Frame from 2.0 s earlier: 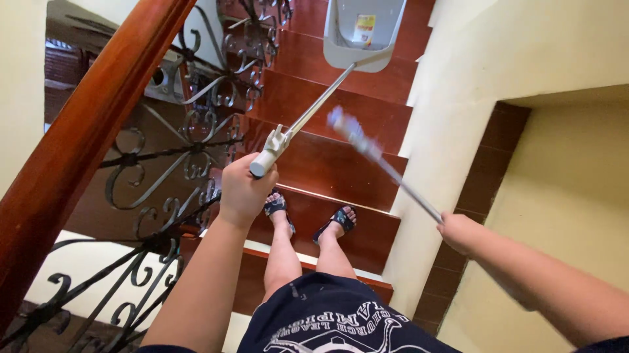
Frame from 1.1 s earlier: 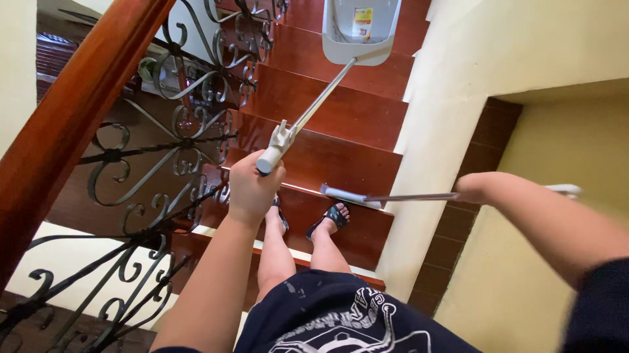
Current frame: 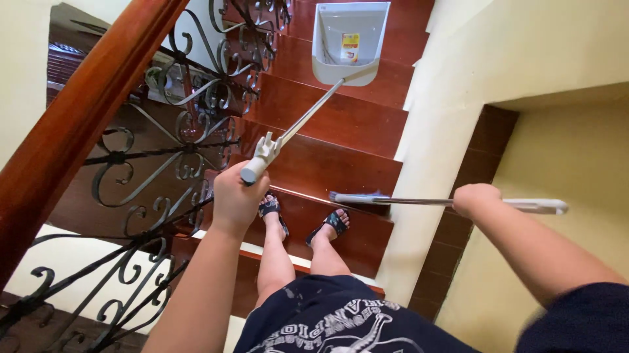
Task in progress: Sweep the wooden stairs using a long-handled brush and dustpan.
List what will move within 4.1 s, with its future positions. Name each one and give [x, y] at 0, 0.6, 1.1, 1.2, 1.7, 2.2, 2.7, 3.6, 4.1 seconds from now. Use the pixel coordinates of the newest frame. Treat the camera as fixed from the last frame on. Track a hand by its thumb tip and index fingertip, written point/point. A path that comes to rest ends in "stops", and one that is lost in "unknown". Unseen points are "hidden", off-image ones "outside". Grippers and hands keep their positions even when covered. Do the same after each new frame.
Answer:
gray long-handled dustpan: [349, 49] [337, 34] [335, 20] [338, 24] [306, 72] [317, 94] [309, 112] [310, 155] [304, 159]
white and teal long-handled brush: [421, 201] [417, 149] [357, 177] [337, 182] [292, 198] [300, 223] [346, 232] [387, 230] [363, 227]
left hand: [266, 174]/[263, 176] [243, 167]/[245, 170] [237, 149]/[239, 149] [237, 162]/[238, 162] [207, 188]/[201, 189] [212, 180]/[213, 178] [209, 176]/[208, 174] [227, 186]/[220, 183] [234, 191]/[230, 188]
right hand: [460, 204]/[467, 206] [456, 196]/[468, 206] [387, 210]/[390, 216] [362, 212]/[361, 221] [306, 226]/[310, 233] [313, 261]/[315, 264] [354, 266]/[354, 276] [386, 265]/[387, 267] [357, 259]/[359, 265]

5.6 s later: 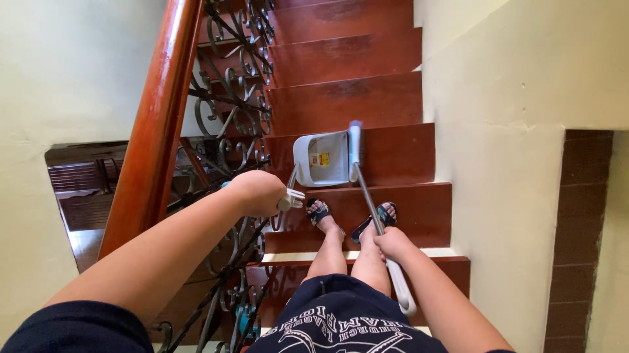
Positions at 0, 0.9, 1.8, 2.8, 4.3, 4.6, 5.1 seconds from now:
gray long-handled dustpan: [320, 160] [311, 158] [304, 157] [369, 101] [308, 28] [305, 34] [323, 32]
white and teal long-handled brush: [370, 201] [370, 206] [407, 206] [447, 133] [351, 190] [438, 181] [430, 145]
left hand: [271, 209]/[267, 206] [262, 211]/[257, 211] [251, 210]/[247, 210] [303, 231]/[299, 227] [272, 203]/[268, 210] [273, 195]/[273, 198] [280, 190]/[277, 197]
right hand: [374, 239]/[376, 243] [365, 238]/[372, 244] [399, 239]/[406, 244] [464, 190]/[462, 189] [382, 211]/[394, 221] [482, 202]/[497, 210] [490, 170]/[500, 170]

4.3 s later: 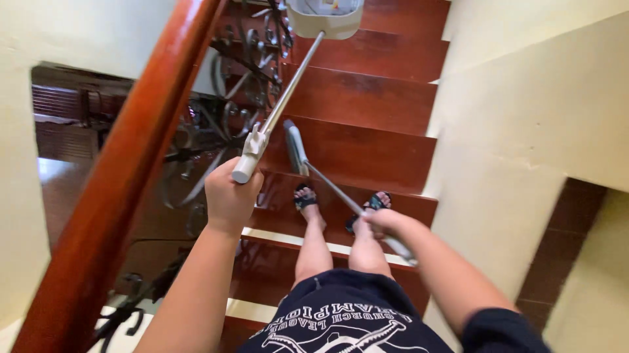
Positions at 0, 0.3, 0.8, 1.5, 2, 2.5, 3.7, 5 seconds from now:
gray long-handled dustpan: [325, 12] [322, 17] [339, 18] [335, 24] [323, 15] [330, 19] outside [308, 61]
white and teal long-handled brush: [335, 190] [419, 203] [418, 165] [451, 144] [413, 155] [453, 118] [304, 145] [397, 164]
left hand: [256, 171]/[251, 177] [258, 164]/[258, 167] [267, 161]/[262, 168] [268, 159]/[265, 162] [259, 155]/[257, 160] [252, 163]/[250, 165] [230, 106]/[228, 108] [227, 115]/[223, 114]
right hand: [360, 217]/[370, 228] [456, 230]/[468, 240] [469, 198]/[478, 200] [495, 139]/[503, 134] [460, 162]/[480, 159] [487, 135]/[501, 130] [328, 175]/[330, 184] [419, 215]/[417, 213]

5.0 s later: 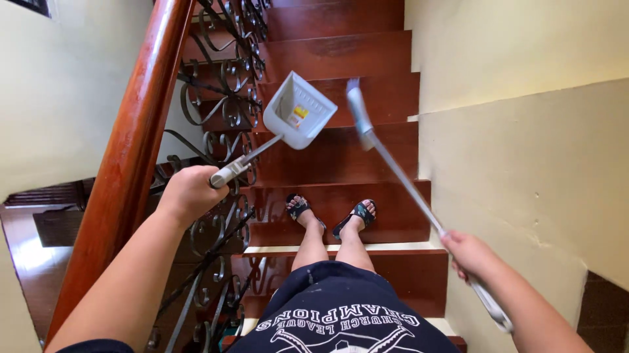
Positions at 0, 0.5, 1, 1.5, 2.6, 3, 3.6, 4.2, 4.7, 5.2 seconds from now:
gray long-handled dustpan: [298, 113] [314, 148] [299, 157] [296, 162] [286, 174] [288, 171] [288, 171] [288, 171] [288, 171] [301, 154]
white and teal long-handled brush: [408, 186] [414, 191] [413, 193] [425, 193] [361, 189] [378, 177] [390, 152] [400, 140] [401, 167] [418, 183]
left hand: [223, 185]/[218, 184] [241, 203]/[233, 200] [245, 209]/[239, 206] [236, 209]/[232, 207] [228, 222]/[224, 197] [141, 189]/[139, 179] [138, 174]/[134, 151] [245, 74]/[239, 71] [239, 178]/[222, 139] [233, 201]/[221, 165]
right hand: [443, 238]/[439, 234] [423, 219]/[425, 229] [419, 224]/[418, 236] [442, 229]/[443, 236] [385, 213]/[387, 222] [403, 194]/[401, 202] [420, 169]/[417, 176] [422, 162]/[419, 171] [414, 200]/[416, 204] [418, 211]/[418, 222]

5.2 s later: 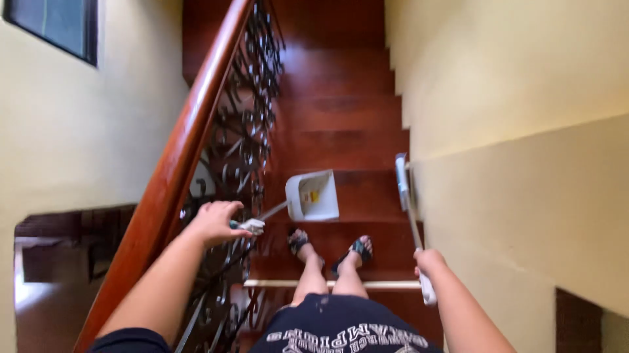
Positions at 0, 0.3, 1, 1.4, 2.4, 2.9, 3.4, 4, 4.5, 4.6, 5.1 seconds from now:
gray long-handled dustpan: [312, 197] [315, 195] [314, 198] [303, 198] [301, 200] [299, 202] [349, 176] [355, 175] [335, 115] [330, 100] [324, 79]
white and teal long-handled brush: [414, 226] [413, 233] [374, 230] [416, 236] [400, 235] [363, 230] [434, 189] [443, 194] [444, 175] [429, 178] [314, 233]
left hand: [249, 238]/[240, 206] [231, 257]/[236, 210] [227, 229]/[232, 225] [223, 224]/[229, 221] [230, 233]/[235, 230] [237, 231]/[240, 227] [256, 247]/[248, 245] [269, 240]/[264, 243] [263, 213]/[256, 224] [263, 209]/[254, 215] [251, 198]/[247, 206]
right hand: [415, 252]/[416, 263] [415, 258]/[415, 267] [412, 270]/[412, 269] [411, 274]/[418, 279] [396, 265]/[401, 271] [405, 267]/[405, 268] [456, 246]/[458, 244] [465, 248]/[468, 252] [456, 234]/[460, 239] [440, 232]/[443, 235] [340, 256]/[349, 268]

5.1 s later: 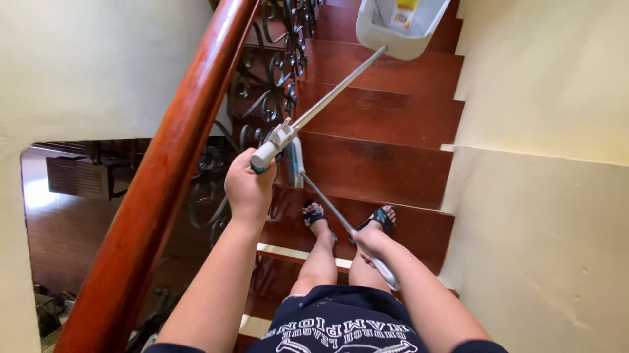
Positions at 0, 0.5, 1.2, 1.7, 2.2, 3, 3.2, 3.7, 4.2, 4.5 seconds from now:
gray long-handled dustpan: [399, 20] [397, 35] [389, 35] [385, 27] [376, 32] outside outside [368, 16] [344, 41] [327, 72]
white and teal long-handled brush: [328, 204] [424, 176] [467, 181] [445, 170] [444, 170] [322, 148] [340, 153] [308, 156] [392, 181] [444, 169]
left hand: [274, 159]/[267, 167] [273, 156]/[265, 158] [269, 155]/[263, 161] [262, 155]/[256, 152] [248, 146]/[241, 136] [260, 94]/[252, 98] [252, 93]/[245, 96] [253, 91]/[246, 93] [238, 100]/[233, 100] [233, 111]/[222, 115]
right hand: [352, 231]/[359, 246] [462, 229]/[464, 234] [523, 177]/[525, 176] [504, 195]/[508, 196] [497, 197]/[508, 200] [347, 175]/[350, 185] [367, 184]/[366, 193] [329, 186]/[330, 195] [428, 221]/[424, 232] [466, 220]/[463, 224]

